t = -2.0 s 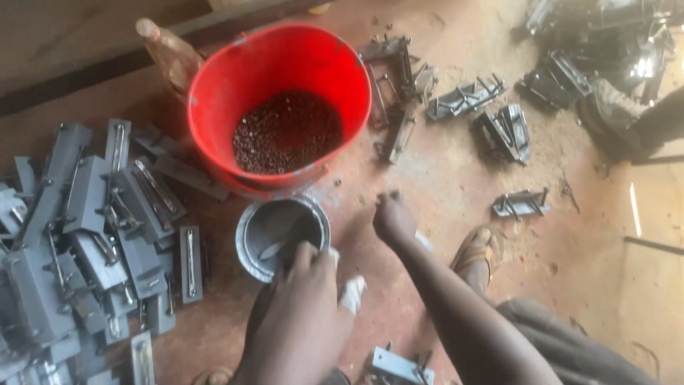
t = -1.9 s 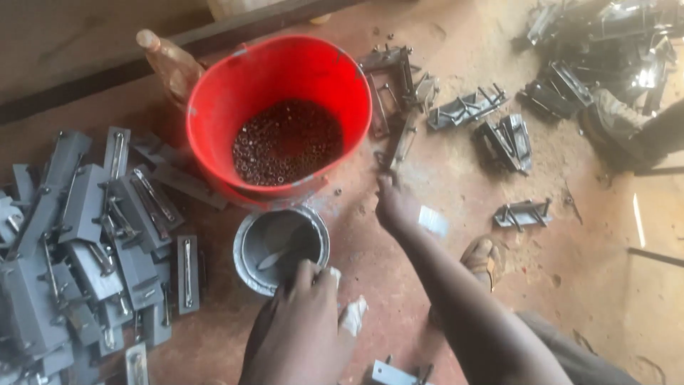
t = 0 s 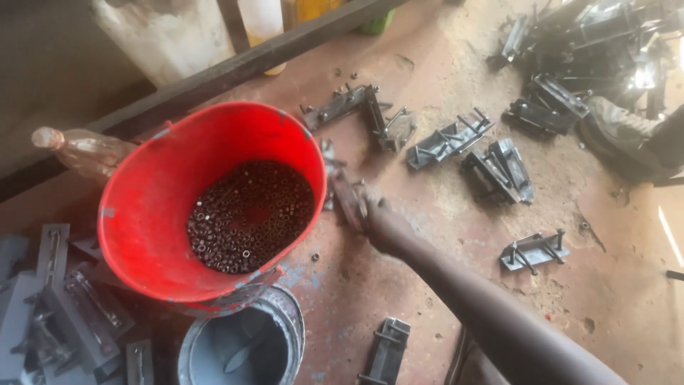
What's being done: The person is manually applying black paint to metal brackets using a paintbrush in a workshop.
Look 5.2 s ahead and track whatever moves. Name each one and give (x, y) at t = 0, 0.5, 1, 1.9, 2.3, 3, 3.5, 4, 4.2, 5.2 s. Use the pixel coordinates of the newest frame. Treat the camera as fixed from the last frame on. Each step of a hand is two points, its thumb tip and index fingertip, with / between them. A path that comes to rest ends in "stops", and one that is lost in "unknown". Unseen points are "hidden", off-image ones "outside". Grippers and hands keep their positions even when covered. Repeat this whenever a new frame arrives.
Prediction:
paintbrush: hidden (377, 195) (431, 311) outside outside outside outside outside outside outside
narrow metal bracket with bolts: hidden hidden (343, 321) (387, 339) stops
angle bracket with two holes: (348, 201) (337, 157) (368, 286) (415, 330) (376, 367) outside outside outside outside outside
right hand: (363, 235)/(365, 196) (312, 174)/(314, 151) (368, 281)/(374, 278) (406, 341)/(425, 330) outside outside outside outside outside outside

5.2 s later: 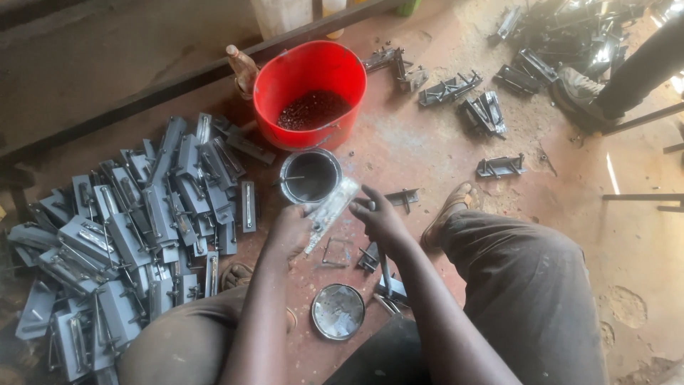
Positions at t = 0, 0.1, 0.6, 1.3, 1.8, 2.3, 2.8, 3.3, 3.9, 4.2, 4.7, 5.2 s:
paintbrush: (383, 257) (377, 256) (365, 239) (328, 144) (325, 151) (323, 158) (341, 117) (330, 127) (352, 100) (329, 98) (343, 80) (317, 103)
angle bracket with two holes: (331, 214) (333, 209) (338, 178) (246, 111) (246, 118) (260, 113) (267, 135) (287, 137) (278, 132) (285, 130) stops
left hand: (315, 225)/(323, 213) (323, 225)/(337, 209) (324, 181)/(326, 180) (219, 136)/(225, 127) (223, 133)/(231, 130) (229, 128)/(227, 125) (235, 137)/(234, 137) (264, 133)/(276, 136) (231, 131)/(243, 134) (244, 128)/(256, 134) (236, 140)/(240, 145) (243, 136)/(248, 146)
right hand: (348, 206)/(364, 189) (354, 198)/(357, 189) (375, 164)/(366, 181) (329, 133)/(331, 138) (330, 189)/(327, 185) (335, 153)/(331, 147) (379, 82)/(364, 103) (347, 94)/(350, 107) (370, 72)/(374, 83) (350, 71)/(349, 86) (375, 64)/(374, 68) (344, 84)/(339, 84)

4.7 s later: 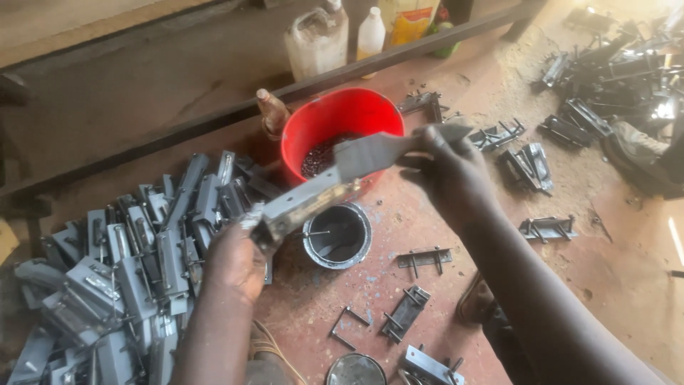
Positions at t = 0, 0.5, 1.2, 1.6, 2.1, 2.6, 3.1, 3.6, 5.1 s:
paintbrush: (387, 149) (354, 174) (368, 172) (385, 159) (337, 194) (382, 162) (402, 157) (428, 158) (336, 201)
left hand: (258, 210)/(262, 214) (268, 206)/(272, 214) (263, 215)/(268, 218) (258, 213)/(263, 218) (263, 215)/(273, 216) (263, 208)/(269, 212) (275, 207)/(282, 205) (264, 206)/(274, 201) (274, 221)/(273, 218)
right hand: (428, 136)/(423, 137) (389, 157)/(381, 152) (396, 150)/(392, 149) (422, 137)/(413, 136) (370, 170)/(364, 166) (426, 139)/(415, 141) (439, 130)/(435, 138) (455, 131)/(453, 139) (364, 173)/(367, 178)

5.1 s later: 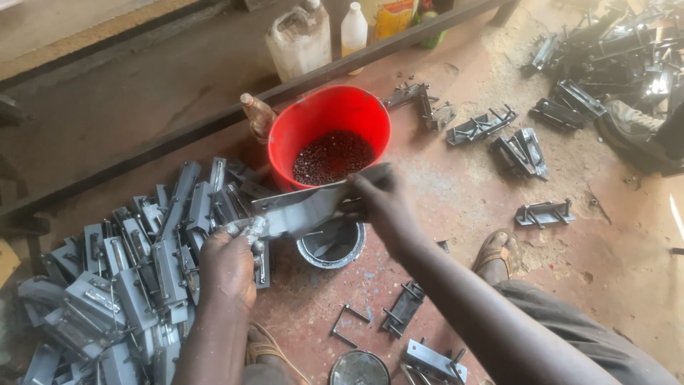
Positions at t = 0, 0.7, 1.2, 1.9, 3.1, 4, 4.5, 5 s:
paintbrush: (318, 204) (350, 192) (375, 178) (325, 195) (298, 200) (316, 182) (349, 163) (377, 147)
angle bracket with two holes: (305, 210) (308, 206) (300, 201) (313, 203) (305, 213) (303, 204) (299, 197) (291, 196)
left hand: (258, 228)/(257, 224) (262, 225)/(267, 223) (256, 220)/(258, 222) (269, 218)/(269, 220) (267, 227)/(272, 228) (265, 229)/(267, 223) (262, 225)/(260, 221) (254, 224)/(251, 218)
right hand: (343, 174)/(350, 179) (377, 169)/(379, 178) (396, 157)/(401, 166) (348, 168)/(348, 181) (316, 206)/(308, 191) (323, 184)/(322, 170) (360, 159)/(360, 149) (393, 136)/(391, 133)

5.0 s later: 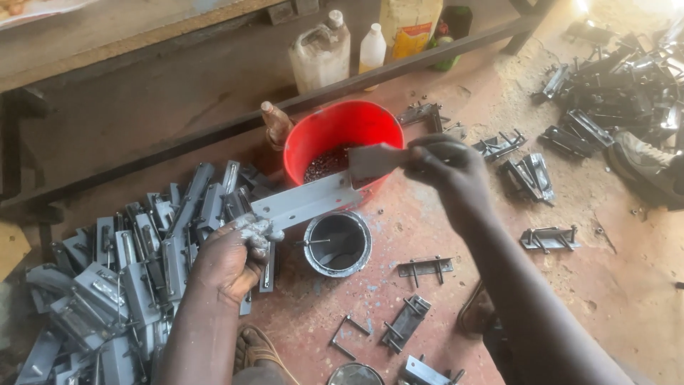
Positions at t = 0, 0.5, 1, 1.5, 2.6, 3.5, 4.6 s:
paintbrush: (393, 159) (379, 164) (341, 184) (323, 193) (413, 144) (327, 195) (389, 238)
angle bracket with two holes: (306, 201) (307, 202) (330, 213) (330, 219) (254, 199) (292, 215) (262, 240)
left hand: (268, 225)/(266, 220) (267, 225)/(262, 221) (288, 228)/(288, 220) (296, 230)/(296, 222) (216, 231)/(209, 214) (239, 210)/(240, 193) (228, 234)/(241, 224)
right hand: (409, 150)/(407, 148) (409, 150)/(400, 158) (362, 171)/(358, 176) (348, 179)/(343, 178) (437, 135)/(435, 139) (362, 175)/(363, 181) (374, 210)/(374, 220)

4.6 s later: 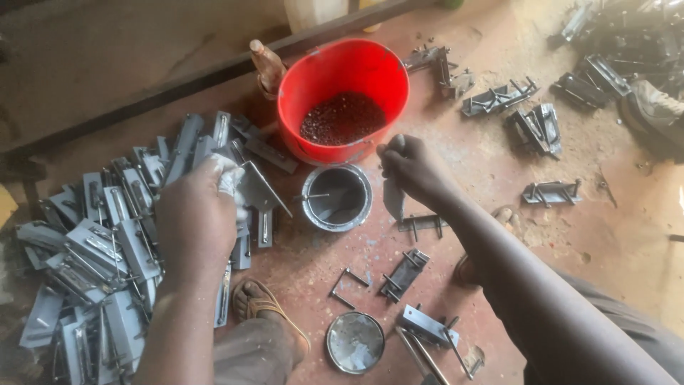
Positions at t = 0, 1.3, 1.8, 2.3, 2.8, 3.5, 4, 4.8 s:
paintbrush: (394, 188) (327, 196) (322, 193) (326, 189) (339, 210) (383, 271) (414, 233) (452, 206)
angle bracket with two holes: (260, 189) (269, 131) (253, 129) (273, 122) (280, 132) (307, 152) (301, 157) (349, 183)
square U-shaped bolt: (347, 288) (347, 288) (347, 288) (347, 288) (347, 288) (339, 291) (389, 227) (386, 160)
left hand: (222, 183)/(236, 173) (226, 170)/(230, 156) (207, 157)/(216, 150) (220, 150)/(228, 139) (228, 153)/(236, 144) (259, 169)/(271, 167) (253, 168)/(256, 158) (302, 183)/(302, 175)
right hand: (380, 158)/(379, 169) (331, 202)/(337, 199) (324, 209)/(325, 195) (320, 192)/(315, 186) (342, 221)/(344, 225) (340, 277)/(343, 272) (412, 217)/(409, 227) (421, 162)/(412, 163)

